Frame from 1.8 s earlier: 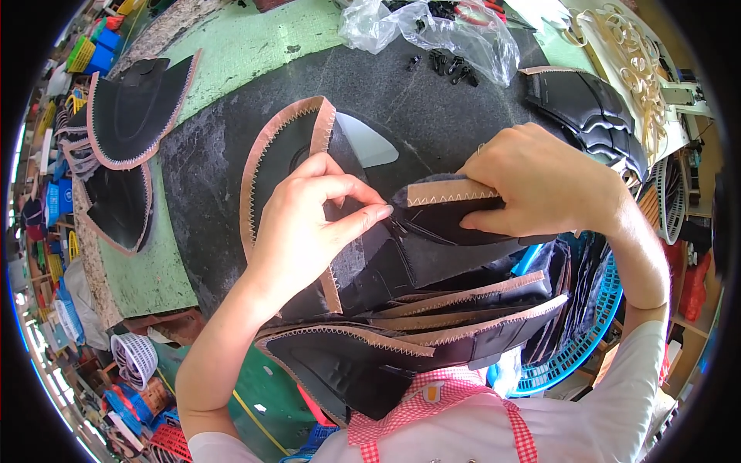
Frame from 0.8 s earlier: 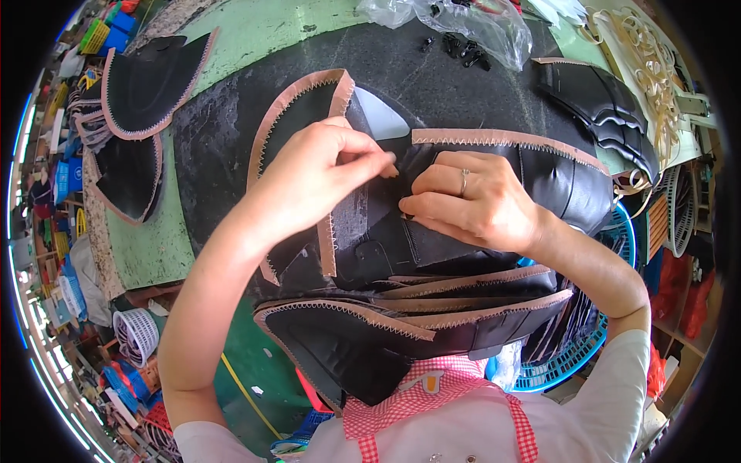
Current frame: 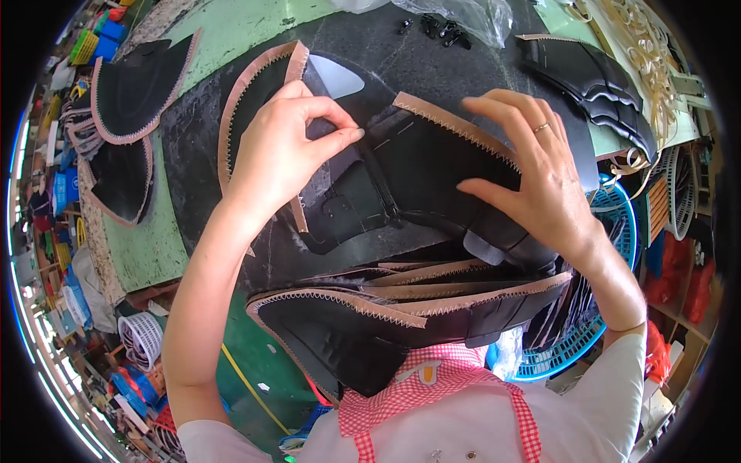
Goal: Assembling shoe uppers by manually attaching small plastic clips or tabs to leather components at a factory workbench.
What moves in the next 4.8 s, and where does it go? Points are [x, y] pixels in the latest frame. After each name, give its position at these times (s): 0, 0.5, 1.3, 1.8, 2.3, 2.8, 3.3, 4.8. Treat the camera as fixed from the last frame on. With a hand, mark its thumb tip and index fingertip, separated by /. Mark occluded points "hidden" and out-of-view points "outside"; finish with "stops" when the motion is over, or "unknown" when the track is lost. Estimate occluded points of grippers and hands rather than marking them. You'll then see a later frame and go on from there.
black shoe vamp with pink trim: [299, 150] [326, 141] [306, 337] [315, 344] stops
black shoe heel panel with pink trim: [469, 179] [479, 195] [462, 337] stops
black shoe vamp with pink trim: [139, 90] [139, 90] [139, 90] [141, 92] [313, 177] [297, 178] [288, 188] [293, 196]
left hand: [356, 136]/[346, 128] [311, 216]/[304, 105] [352, 418]/[372, 406] [134, 121]/[126, 126] [248, 116]/[252, 81] [350, 172]/[365, 141] [312, 176]/[315, 157] [337, 207]/[334, 164]
right hand: [471, 181]/[474, 124] [464, 176]/[481, 134] [439, 331]/[427, 305] [454, 110]/[450, 98] [461, 74]/[466, 66] [386, 163]/[391, 164] [353, 218]/[361, 203] [387, 179]/[375, 166]

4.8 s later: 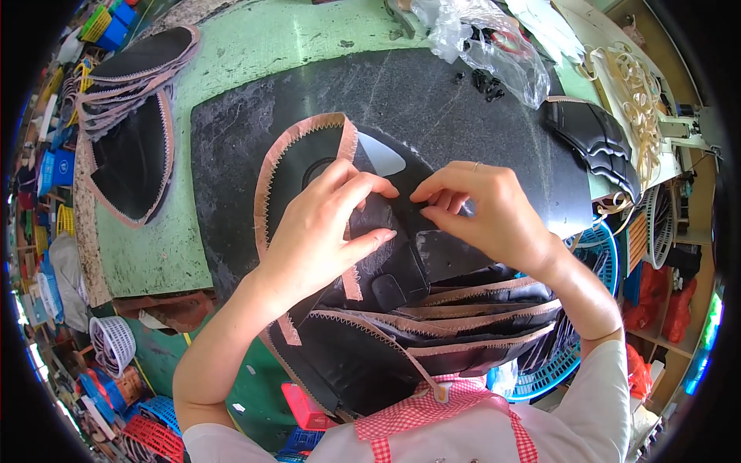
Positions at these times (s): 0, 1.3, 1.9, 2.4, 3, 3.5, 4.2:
black shoe vamp with pink trim: [336, 220] [351, 219] [371, 221] [361, 221] [365, 213] stops
black shoe heel panel with pink trim: [587, 124] [587, 124] [584, 133] [547, 180] [509, 221] [511, 222] [506, 216]
small black zipper slider: [415, 200] hidden [401, 229] [396, 231] [411, 228] stops
left hand: [384, 235]/[388, 194] [374, 222]/[384, 207] [389, 224]/[386, 210] [381, 235]/[384, 215] [391, 238]/[391, 215] [389, 235]/[390, 213] [389, 234]/[383, 213]
right hand: [434, 213]/[426, 200] [457, 193]/[452, 175] [570, 138]/[566, 98] [533, 201]/[550, 179] [467, 223]/[475, 210] [472, 228]/[486, 208] [459, 218]/[463, 200]

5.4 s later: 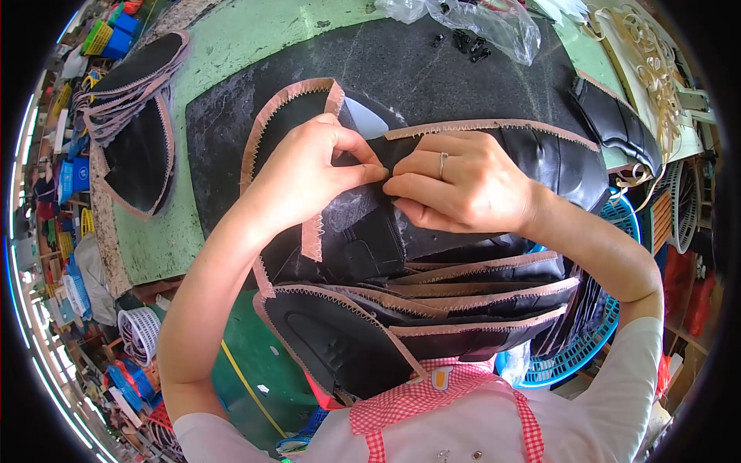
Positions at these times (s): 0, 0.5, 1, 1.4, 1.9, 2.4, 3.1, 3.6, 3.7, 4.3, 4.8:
black shoe vamp with pink trim: [322, 188] [321, 189] [319, 183] [309, 161] [305, 158] [313, 144] [344, 357] [341, 324] [338, 331] [339, 401] [242, 345]
black shoe heel panel with pink trim: [504, 174] [496, 175] [495, 170] [471, 176] [466, 187] [490, 199] [477, 338] [465, 306] [463, 317] hidden hidden
stack of black shoe uppers: [440, 294] [440, 294] [440, 294] [440, 294] [440, 294] [440, 294] [440, 294] [398, 269] [396, 277] [382, 337] [393, 396]
small black zipper slider: hidden hidden hidden [397, 218] [391, 200] [391, 200] hidden hidden hidden hidden hidden
left hand: [373, 178]/[370, 168] [372, 171]/[373, 166] [367, 174]/[365, 161] [359, 139]/[351, 129] [352, 145]/[346, 123] [330, 233]/[362, 170] [340, 409]/[358, 400] [285, 293]/[308, 283] [287, 301]/[308, 289] [267, 366]/[270, 335] [205, 301]/[256, 175]
right hand: [406, 206]/[403, 184] [409, 217]/[409, 205] [394, 195]/[392, 183] [419, 223]/[419, 208] [467, 192]/[481, 135] [455, 169]/[475, 130] [443, 333]/[437, 273] [392, 278]/[402, 235] [380, 293]/[397, 259] [396, 369]/[384, 309] [408, 457]/[397, 361]

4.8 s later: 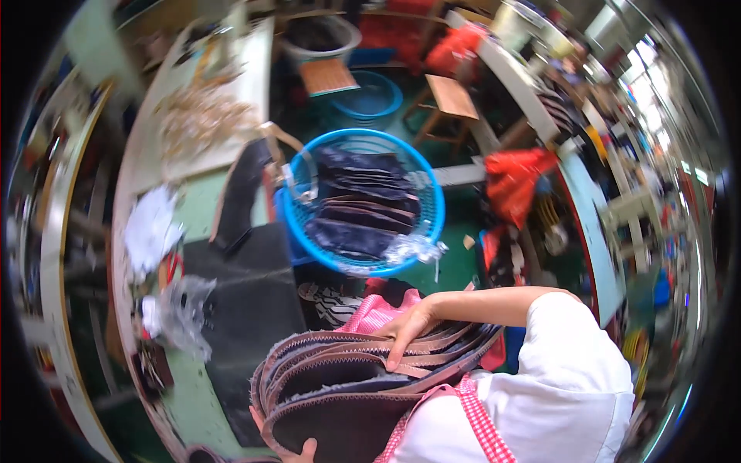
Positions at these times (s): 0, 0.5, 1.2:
black shoe vamp with pink trim: [336, 428] [383, 345] [473, 252]
black shoe heel panel with pink trim: hidden [489, 373] [524, 326]
stack of black shoe uppers: [370, 370] [438, 317] [501, 271]
left hand: [322, 440]/[274, 414] [368, 346]/[331, 280] [491, 230]/[474, 204]
right hand: [390, 372]/[365, 362] [465, 328]/[437, 313] [506, 292]/[493, 298]

